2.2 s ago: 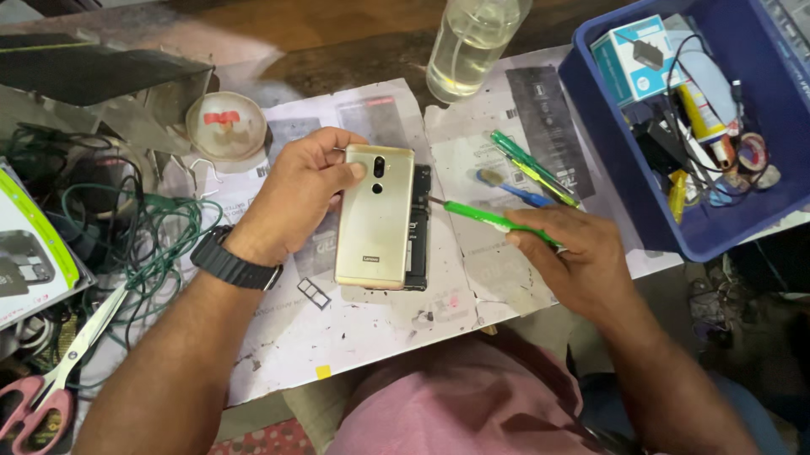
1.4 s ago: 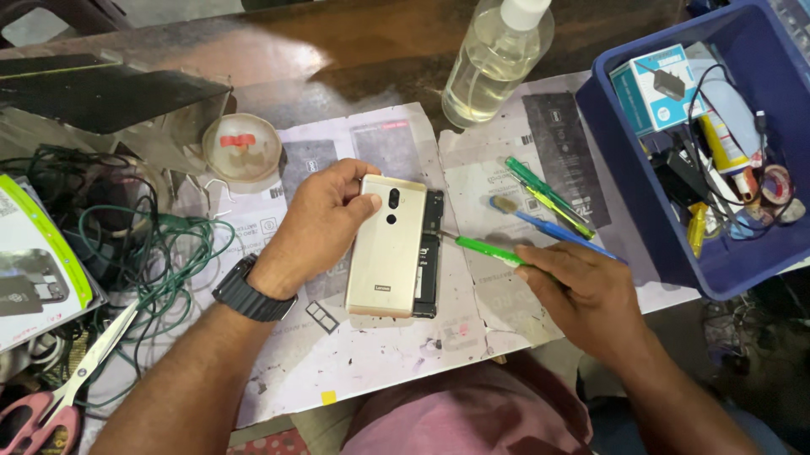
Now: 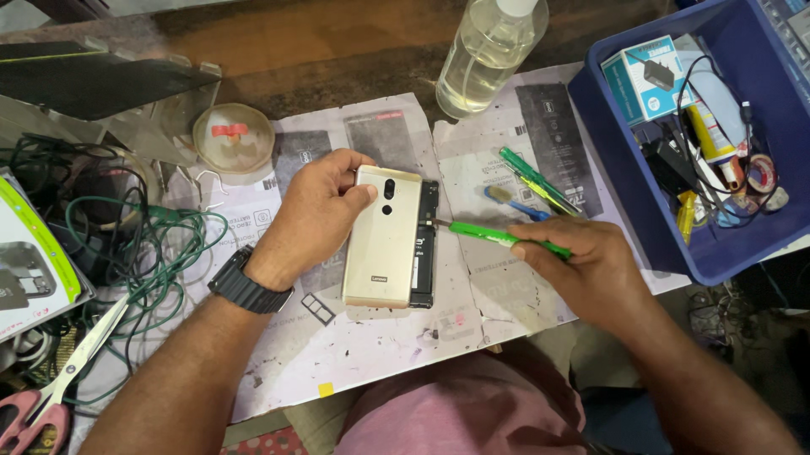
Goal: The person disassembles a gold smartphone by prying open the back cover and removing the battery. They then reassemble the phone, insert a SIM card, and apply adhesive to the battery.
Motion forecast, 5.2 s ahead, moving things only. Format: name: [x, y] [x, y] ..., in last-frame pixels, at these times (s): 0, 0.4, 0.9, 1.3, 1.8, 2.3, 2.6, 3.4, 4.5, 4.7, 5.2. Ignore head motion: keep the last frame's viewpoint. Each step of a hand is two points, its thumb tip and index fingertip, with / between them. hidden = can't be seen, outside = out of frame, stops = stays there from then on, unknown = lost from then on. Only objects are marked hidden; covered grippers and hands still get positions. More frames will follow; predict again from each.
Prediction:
gold Lenovo smartphone: [383, 238] [396, 243] [420, 249] [441, 258] [432, 265] [422, 272] [416, 277] stops
green utility knife: [501, 238] [515, 227] [529, 226] [527, 233] [519, 261] stops
left hand: [371, 190]/[377, 175] [387, 190]/[390, 177] [392, 169]/[377, 171] [418, 172]/[393, 168] [432, 210]/[419, 195] [449, 229]/[442, 228] [506, 341]/[489, 347] [408, 361]/[396, 338] [416, 332]/[408, 326] [412, 363]/[394, 356] [423, 360]/[390, 310]
right hand: [519, 254]/[514, 230] [527, 246]/[530, 226] [534, 246]/[543, 229] [532, 249]/[535, 232] [610, 371]/[661, 350] outside outside [437, 354]/[458, 288] [463, 315]/[472, 274] [464, 313]/[471, 284] [456, 326]/[466, 286]

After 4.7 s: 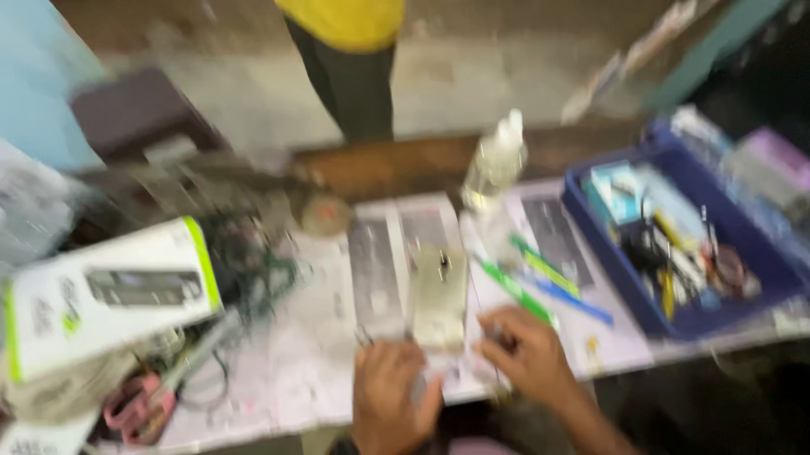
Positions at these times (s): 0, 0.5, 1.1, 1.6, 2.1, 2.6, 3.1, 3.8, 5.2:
gold Lenovo smartphone: [438, 297] [438, 297] [439, 298] [438, 298] [445, 300] [439, 299] [439, 312] [444, 312] [428, 283]
left hand: [436, 383]/[421, 373] [444, 372]/[420, 325] [437, 358]/[420, 325] [435, 360]/[420, 326] [434, 361]/[424, 327] [433, 448]/[412, 444] [374, 377]/[359, 372] [342, 354]/[329, 337] [418, 285]/[428, 272]
right hand: [480, 349]/[485, 324] [471, 351]/[478, 316] [453, 284]/[446, 247] [450, 281]/[446, 246] [454, 266]/[453, 254] [447, 263]/[437, 256] [445, 271]/[436, 266] [446, 275]/[438, 267] [447, 279]/[435, 269]

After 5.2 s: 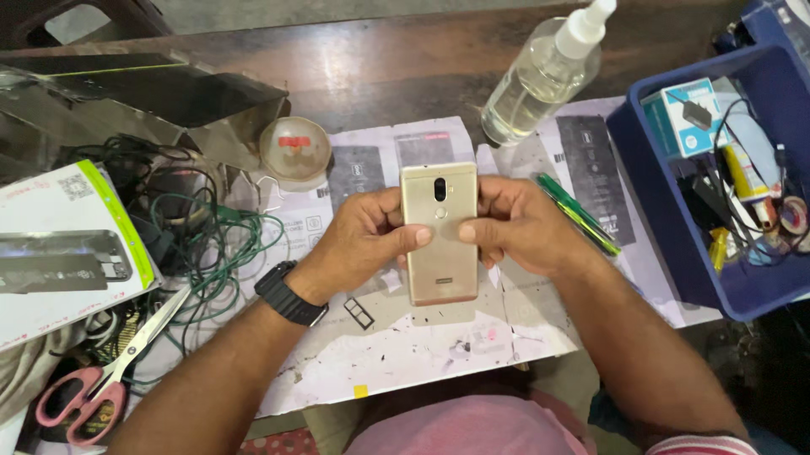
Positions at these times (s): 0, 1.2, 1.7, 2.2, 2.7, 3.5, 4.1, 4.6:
gold Lenovo smartphone: [440, 234] [436, 235] [430, 235] [441, 232] [445, 228] [435, 225] [431, 226] [454, 221]
left hand: [426, 234]/[438, 215] [402, 208]/[412, 191] [400, 205]/[414, 188] [400, 204]/[409, 161] [395, 224]/[412, 189] [408, 232]/[412, 205] [415, 229]/[414, 213] [416, 221]/[419, 202]
right hand: [463, 227]/[447, 210] [453, 264]/[455, 236] [443, 290]/[453, 234] [466, 237]/[450, 209] [463, 209]/[440, 198] [455, 247]/[448, 219] [449, 244]/[450, 218] [488, 239]/[490, 213]

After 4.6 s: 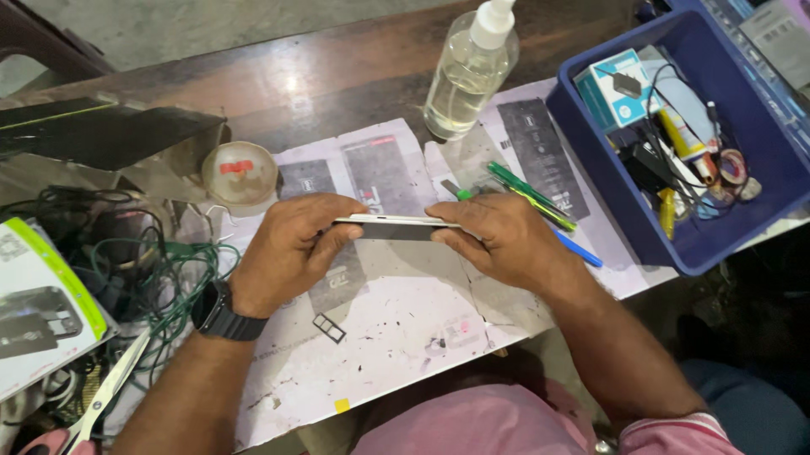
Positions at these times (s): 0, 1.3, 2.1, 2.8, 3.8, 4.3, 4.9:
gold Lenovo smartphone: [400, 226] [389, 209] [411, 227] [414, 228] [390, 220] [391, 217] [394, 262]
left hand: [361, 232]/[361, 212] [343, 207]/[343, 180] [405, 239]/[394, 216] [406, 236]/[395, 222] [368, 232]/[354, 217] [360, 234]/[352, 210] [405, 286]/[381, 254]
right hand: [437, 239]/[435, 213] [448, 241]/[443, 194] [433, 240]/[433, 210] [430, 240]/[433, 213] [415, 229]/[428, 210] [426, 227]/[435, 207] [400, 260]/[398, 230]

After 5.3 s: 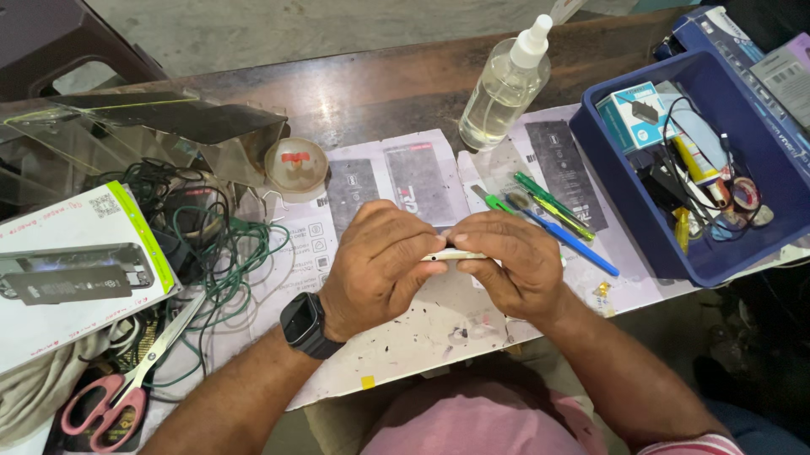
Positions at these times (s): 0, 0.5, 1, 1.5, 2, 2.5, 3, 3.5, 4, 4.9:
gold Lenovo smartphone: [449, 253] [424, 220] [411, 197] [405, 198] [409, 195] [376, 215] [387, 223] [361, 207] [359, 206] [408, 167]
left hand: [448, 270]/[437, 242] [398, 210]/[392, 201] [370, 174]/[378, 172] [363, 171]/[372, 167] [369, 172]/[378, 160] [302, 159]/[395, 162] [313, 163]/[413, 174] [271, 158]/[378, 151] [271, 159]/[378, 154] [364, 169]/[357, 128]
right hand: [455, 266]/[460, 239] [435, 245]/[446, 221] [447, 219]/[423, 218] [446, 246]/[419, 221] [446, 233]/[425, 203] [398, 278]/[392, 237] [396, 288]/[408, 200] [405, 266]/[421, 251] [400, 265]/[425, 250] [434, 222]/[437, 187]

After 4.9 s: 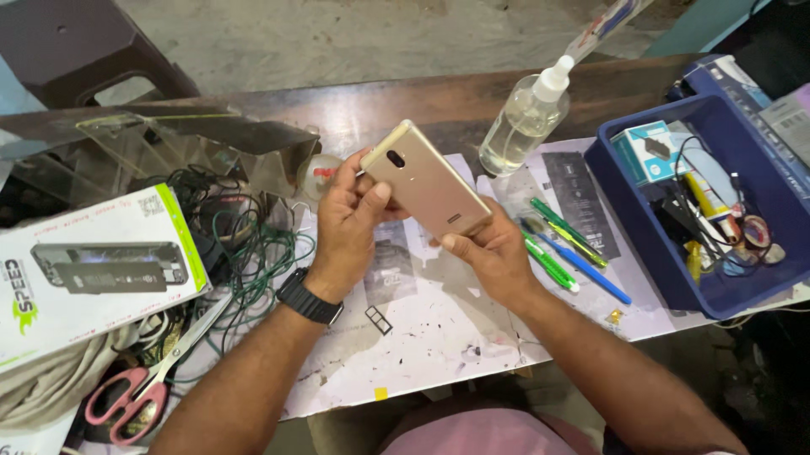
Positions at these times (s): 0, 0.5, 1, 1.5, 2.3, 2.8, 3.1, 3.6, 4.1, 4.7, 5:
left hand: [383, 185]/[379, 147] [384, 187]/[380, 154] [384, 188]/[377, 154] [401, 203]/[394, 156] [407, 199]/[396, 149] stops
right hand: [446, 239]/[450, 206] [444, 244]/[435, 217] [449, 236]/[438, 217] [459, 225]/[445, 216] [459, 226]/[445, 223] stops

